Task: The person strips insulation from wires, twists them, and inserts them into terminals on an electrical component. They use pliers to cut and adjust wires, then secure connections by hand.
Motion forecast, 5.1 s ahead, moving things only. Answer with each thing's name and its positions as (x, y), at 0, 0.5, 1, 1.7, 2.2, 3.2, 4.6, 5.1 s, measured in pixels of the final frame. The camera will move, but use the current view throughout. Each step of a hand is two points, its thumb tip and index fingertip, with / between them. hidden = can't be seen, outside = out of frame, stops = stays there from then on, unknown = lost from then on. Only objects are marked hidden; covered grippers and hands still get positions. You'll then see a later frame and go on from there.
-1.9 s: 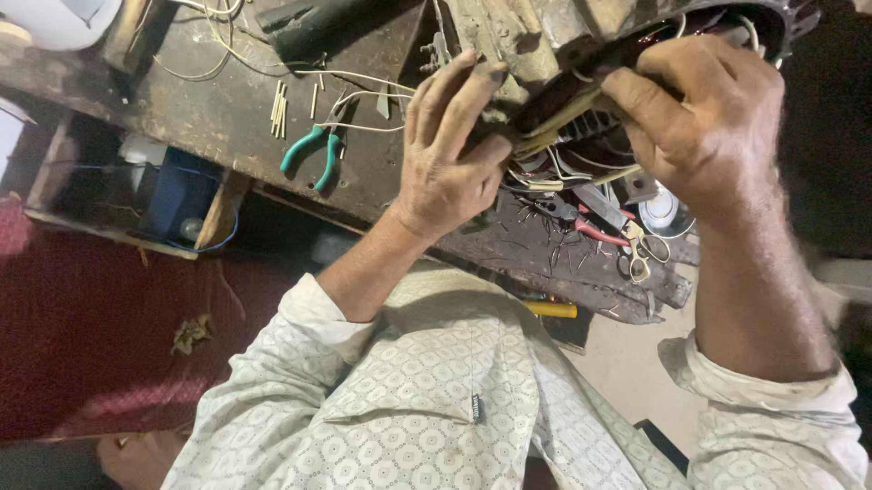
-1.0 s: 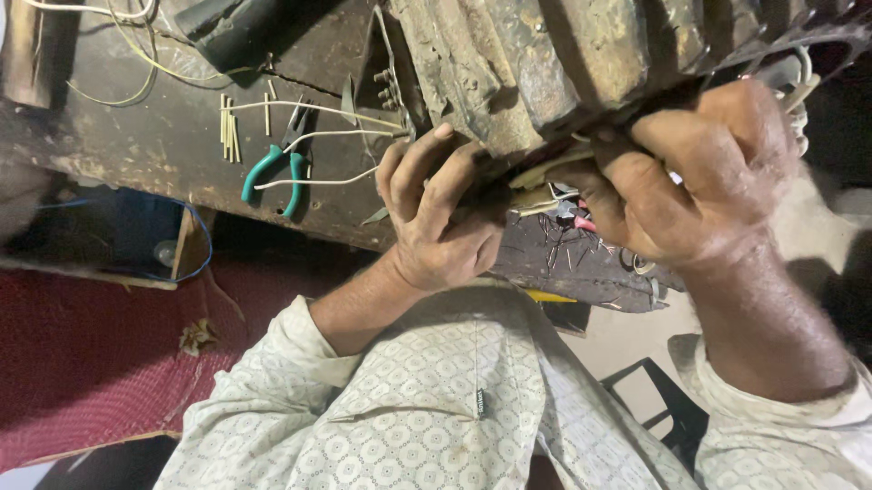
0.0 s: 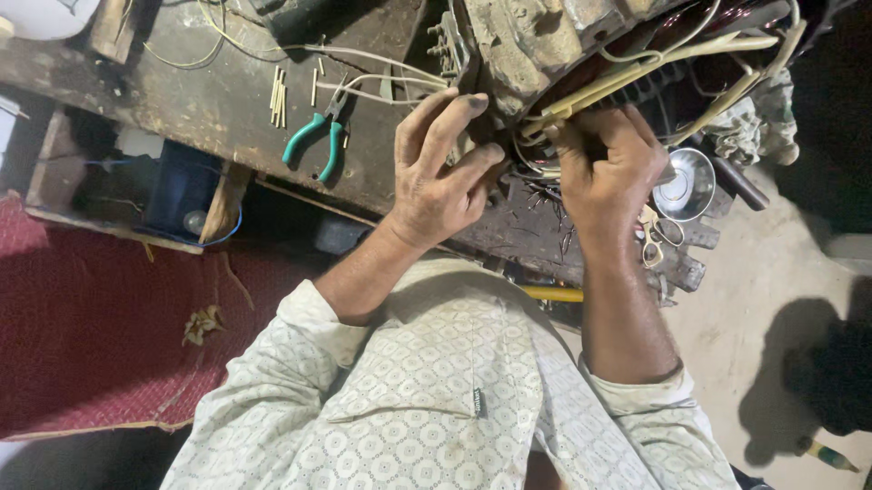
brass-handled scissors: (650, 226) (650, 226) (650, 226) (650, 226) (650, 226) (657, 226) (498, 294) (424, 266)
white motor lead wires: (381, 78) (381, 78) (381, 78) (383, 111) (381, 91) (372, 104) (374, 76) (372, 75)
left hand: (486, 162)/(493, 154) (419, 179)/(406, 169) (402, 132)/(386, 100) (407, 100)/(399, 85) (352, 101)/(360, 82) (309, 142)/(290, 111) (346, 79)/(364, 100) (370, 87)/(377, 105)
right hand: (560, 120)/(578, 129) (521, 134)/(560, 152) (518, 132)/(573, 131) (553, 117)/(589, 104) (560, 190)/(575, 181) (680, 260)/(690, 248) (463, 289)/(477, 301) (374, 259)/(414, 279)

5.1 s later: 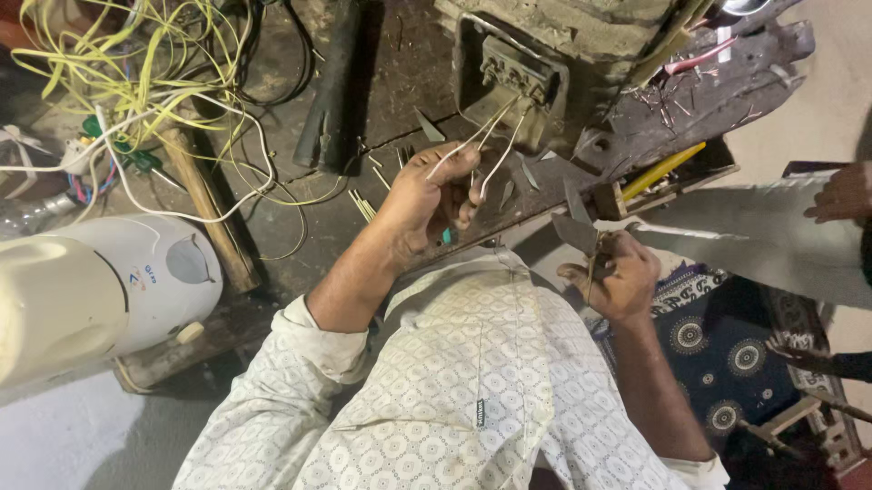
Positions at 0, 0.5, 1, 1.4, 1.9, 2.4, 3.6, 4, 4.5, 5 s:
brass-handled scissors: (594, 241) (587, 234) (589, 236) (602, 235) (604, 230) (599, 222) (593, 208) (625, 158) (567, 231) (568, 212)
white motor lead wires: (477, 146) (488, 141) (523, 143) (506, 138) (506, 134) (506, 130) (519, 118) (512, 118) (526, 122) (538, 113)
left hand: (470, 154)/(484, 161) (475, 186)/(479, 161) (506, 222)/(529, 205) (579, 192)/(595, 173) (575, 188)/(586, 169) (562, 195)/(588, 175) (548, 196)/(556, 173) (562, 189)/(569, 178) (548, 204)/(568, 185) (585, 199)/(581, 173)
right hand: (559, 270)/(592, 257) (549, 264)/(590, 232) (554, 268)/(591, 234) (568, 263)/(593, 235) (557, 268)/(583, 242) (551, 258)/(592, 236) (583, 192)/(617, 189) (634, 120)/(662, 133) (531, 267)/(567, 263) (542, 235)/(582, 230)

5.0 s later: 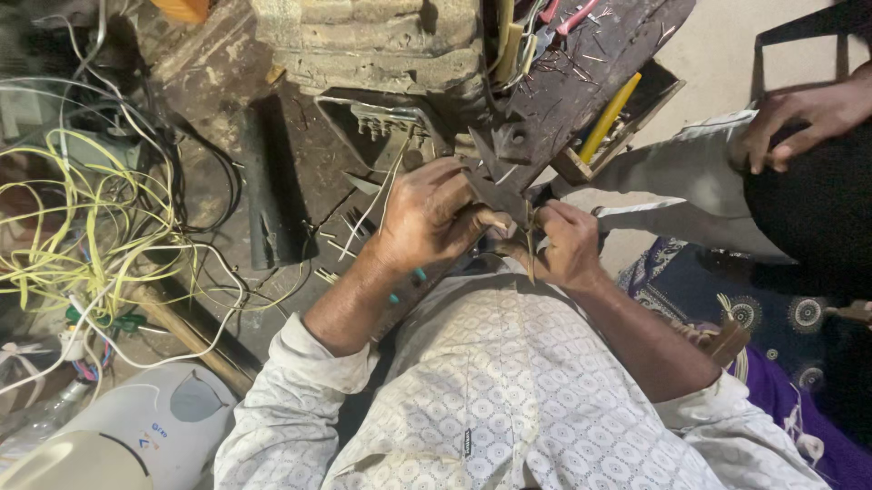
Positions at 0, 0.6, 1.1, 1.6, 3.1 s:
brass-handled scissors: (518, 211) (520, 202) (535, 218) (527, 223) (538, 223)
white motor lead wires: (411, 161) (412, 160) (409, 169) (411, 171) (431, 173)
left hand: (502, 211)/(486, 190) (507, 209)/(491, 185) (513, 222)/(486, 201) (521, 222)/(475, 214) (482, 196)/(483, 183)
right hand: (499, 246)/(534, 226) (492, 239)/(538, 227) (503, 264)/(535, 233) (503, 266)/(534, 253) (512, 284)/(560, 263)

